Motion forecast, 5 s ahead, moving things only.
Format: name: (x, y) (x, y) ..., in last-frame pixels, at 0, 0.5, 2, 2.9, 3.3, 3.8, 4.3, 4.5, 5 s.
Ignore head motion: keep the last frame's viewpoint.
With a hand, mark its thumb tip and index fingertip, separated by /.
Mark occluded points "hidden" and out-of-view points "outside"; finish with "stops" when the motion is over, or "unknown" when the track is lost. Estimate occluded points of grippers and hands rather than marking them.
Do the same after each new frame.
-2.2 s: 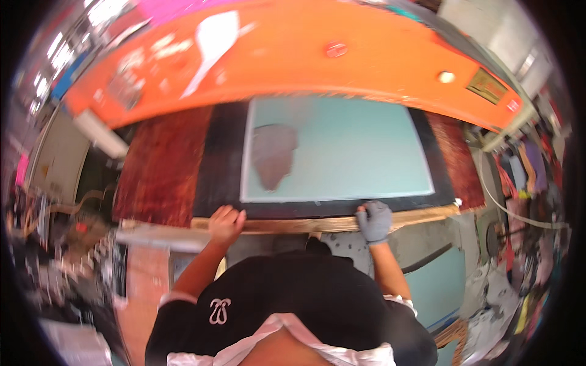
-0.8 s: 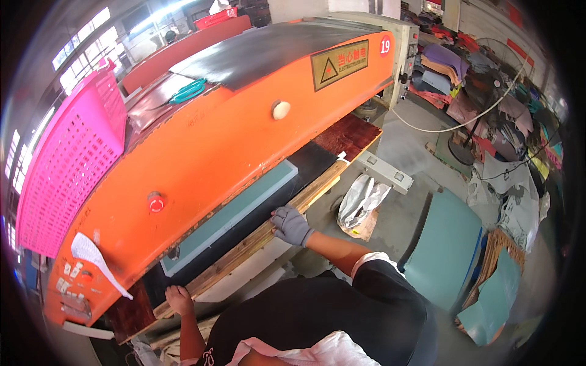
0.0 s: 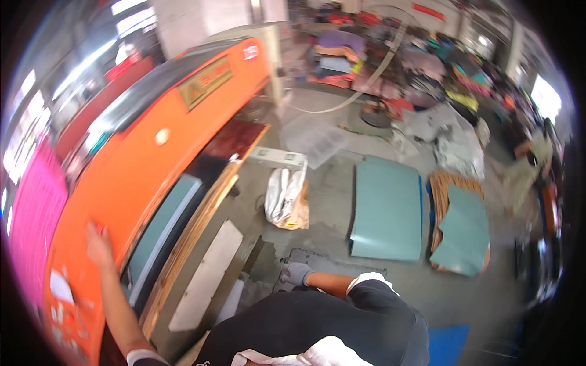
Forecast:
black sliding press tray with wooden edge: (179, 229) (179, 229) (170, 238) (193, 249) (186, 261) (193, 266) (201, 264) stops
left hand: (105, 233)/(92, 225) (96, 224)/(95, 216) (152, 275)/(143, 272) (172, 308)/(160, 305) (176, 310)/(163, 307) (179, 309)/(167, 305) (181, 309)/(169, 303) stops
right hand: (285, 280)/(286, 273) (321, 256)/(324, 255) (311, 305)/(316, 303) (354, 326)/(357, 325) (359, 319)/(362, 320) (351, 305)/(354, 304) (327, 335)/(331, 334) (324, 353)/(330, 353) (338, 356)/(342, 356)

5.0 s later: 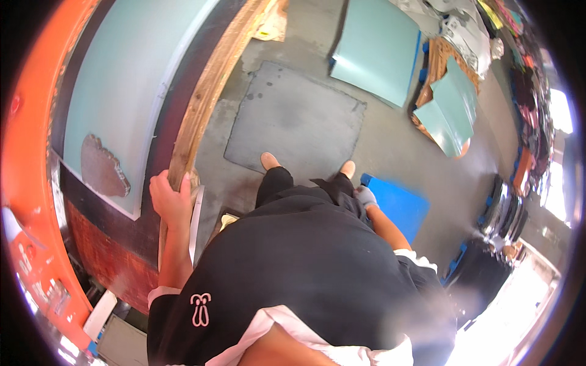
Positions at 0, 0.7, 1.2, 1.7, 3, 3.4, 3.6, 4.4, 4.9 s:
black sliding press tray with wooden edge: (181, 91) (157, 102) (134, 74) (132, 89) (146, 122) (145, 128) (143, 135) (120, 151) (120, 151)
gray-brown shoe-pattern cutting die: (103, 167) (103, 167) (103, 167) (103, 167) (103, 167) (103, 167) (103, 167) (86, 173) (80, 183)
left hand: (185, 176)/(167, 172) (169, 170)/(144, 171) (145, 166)/(114, 174) (147, 171)/(116, 175) (171, 168)/(152, 170) (175, 171)/(157, 172) (180, 172)/(165, 171) (131, 194)/(122, 192) (131, 196)/(122, 195)
right hand: (353, 190)/(354, 190) (396, 171)/(394, 170) (434, 206)/(433, 206) (425, 196)/(424, 196) (192, 54)/(181, 46) (168, 67)/(160, 61) (143, 95)/(132, 87) (135, 172)/(110, 151) (134, 167)/(111, 151)

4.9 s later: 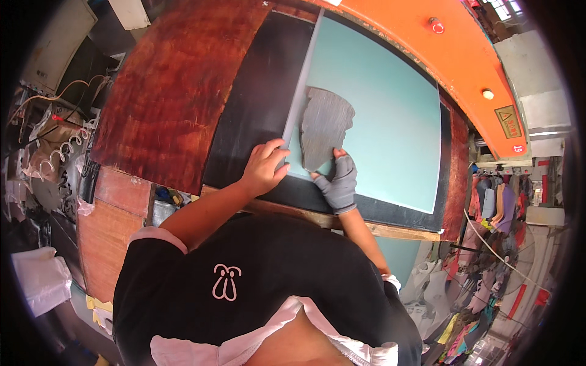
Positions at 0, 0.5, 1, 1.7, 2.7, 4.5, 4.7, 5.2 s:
black sliding press tray with wooden edge: (353, 206) (346, 203) (373, 200) (398, 103) (381, 92) (337, 233) stops
gray-brown shoe-pattern cutting die: (325, 126) (336, 125) (336, 125) hidden hidden (323, 177) (323, 183) (367, 188)
left hand: (286, 167)/(287, 154) (273, 191)/(275, 181) (283, 180)/(271, 180) (307, 78)/(300, 78) (312, 68)/(303, 70) (288, 238)/(276, 236) (288, 243)/(277, 241) (286, 242)/(275, 241)
right hand: (316, 174)/(336, 151) (353, 215)/(358, 213) (361, 197)/(366, 197) (497, 133)/(491, 131) (414, 130)/(420, 126) (289, 177)/(341, 150) (292, 178)/(343, 153) (367, 180)/(368, 154)

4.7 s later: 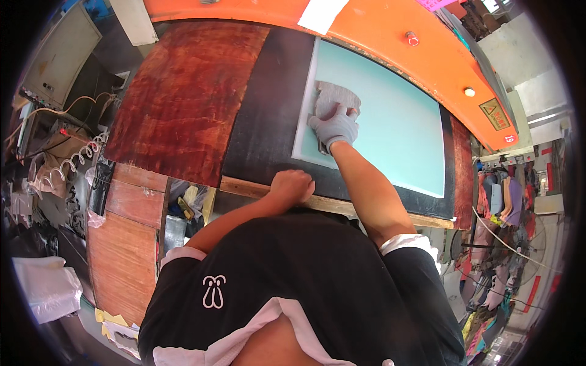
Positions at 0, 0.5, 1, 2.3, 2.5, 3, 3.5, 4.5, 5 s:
large teal sheet: (380, 124) (380, 124) (380, 124) (372, 110) (370, 115) (366, 108) (372, 113) (373, 115) (379, 111)
gray-brown shoe-pattern cutting die: (335, 110) (364, 113) (408, 130) (407, 121) stops
teal slotted shoe-upper cutout: hidden (325, 119) (325, 119) (348, 111) (362, 99) (429, 68) (403, 119) (461, 150) (418, 135)
left hand: (312, 183)/(302, 186) (311, 181)/(301, 185) (304, 183)/(297, 183) (354, 132)/(348, 121) (347, 138)/(345, 133) (325, 143)/(334, 144) (326, 169)/(329, 173) (313, 118)/(297, 107) (350, 95)/(351, 98)
right hand: (312, 120)/(344, 107) (363, 114)/(360, 106) (394, 138)/(404, 128) (354, 118)/(349, 111) (381, 99)/(375, 98) (445, 77)/(437, 71) (430, 124)/(421, 117) (476, 165)/(472, 155) (379, 169)/(397, 138)

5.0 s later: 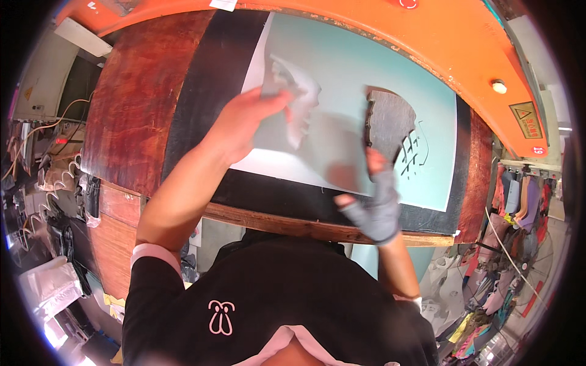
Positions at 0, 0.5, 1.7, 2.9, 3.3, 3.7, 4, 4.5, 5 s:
large teal sheet: (353, 110) (387, 118) (388, 126) (386, 123) (392, 118) (397, 118) (395, 116) (388, 120) (387, 123)
left hand: (286, 98)/(296, 99) (291, 118)/(299, 100) (284, 84)/(300, 81) (237, 98)/(248, 88) (235, 159)/(244, 144) (246, 178)/(260, 168) (252, 176)/(265, 168) (294, 123)/(309, 117) (280, 83)/(290, 76)
right hand: (344, 194)/(373, 155) (410, 118)/(401, 115) (417, 121)/(407, 116) (416, 119)/(406, 114) (417, 116)/(407, 110) (418, 113)/(408, 108) (417, 112)/(407, 108) (413, 116)/(404, 111) (410, 120)/(402, 113)

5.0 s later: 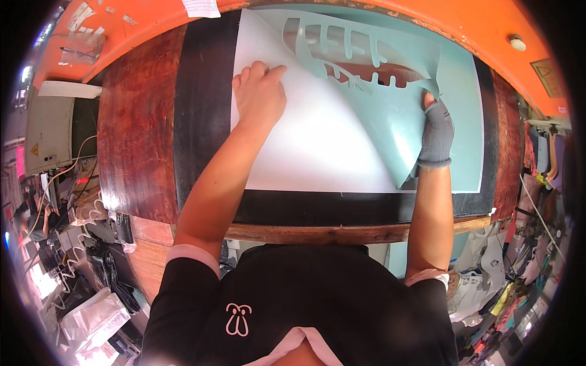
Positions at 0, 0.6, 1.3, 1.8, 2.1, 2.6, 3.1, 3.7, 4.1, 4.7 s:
large teal sheet: (403, 101) (400, 95) (368, 90) stops
teal slotted shoe-upper cutout: hidden hidden (437, 144) (433, 135) (441, 136) (482, 174) (385, 210) (324, 188) (244, 171) (192, 143)
left hand: (273, 83)/(282, 72) (238, 93)/(245, 81) (252, 152)/(249, 130) (309, 164)/(312, 136) (316, 164)/(314, 136) (428, 196)/(437, 160) (349, 138)/(404, 159) (294, 182)/(339, 168) (234, 186)/(248, 169) (207, 150)/(186, 131)
right hand: (428, 96)/(417, 89) (428, 95)/(417, 88) (337, 203)/(340, 188) (413, 171)/(434, 152) (428, 159)/(436, 145) (503, 167)/(488, 157) (377, 245)/(377, 229) (383, 155)/(376, 140) (284, 116)/(276, 99) (397, 121)/(427, 106)

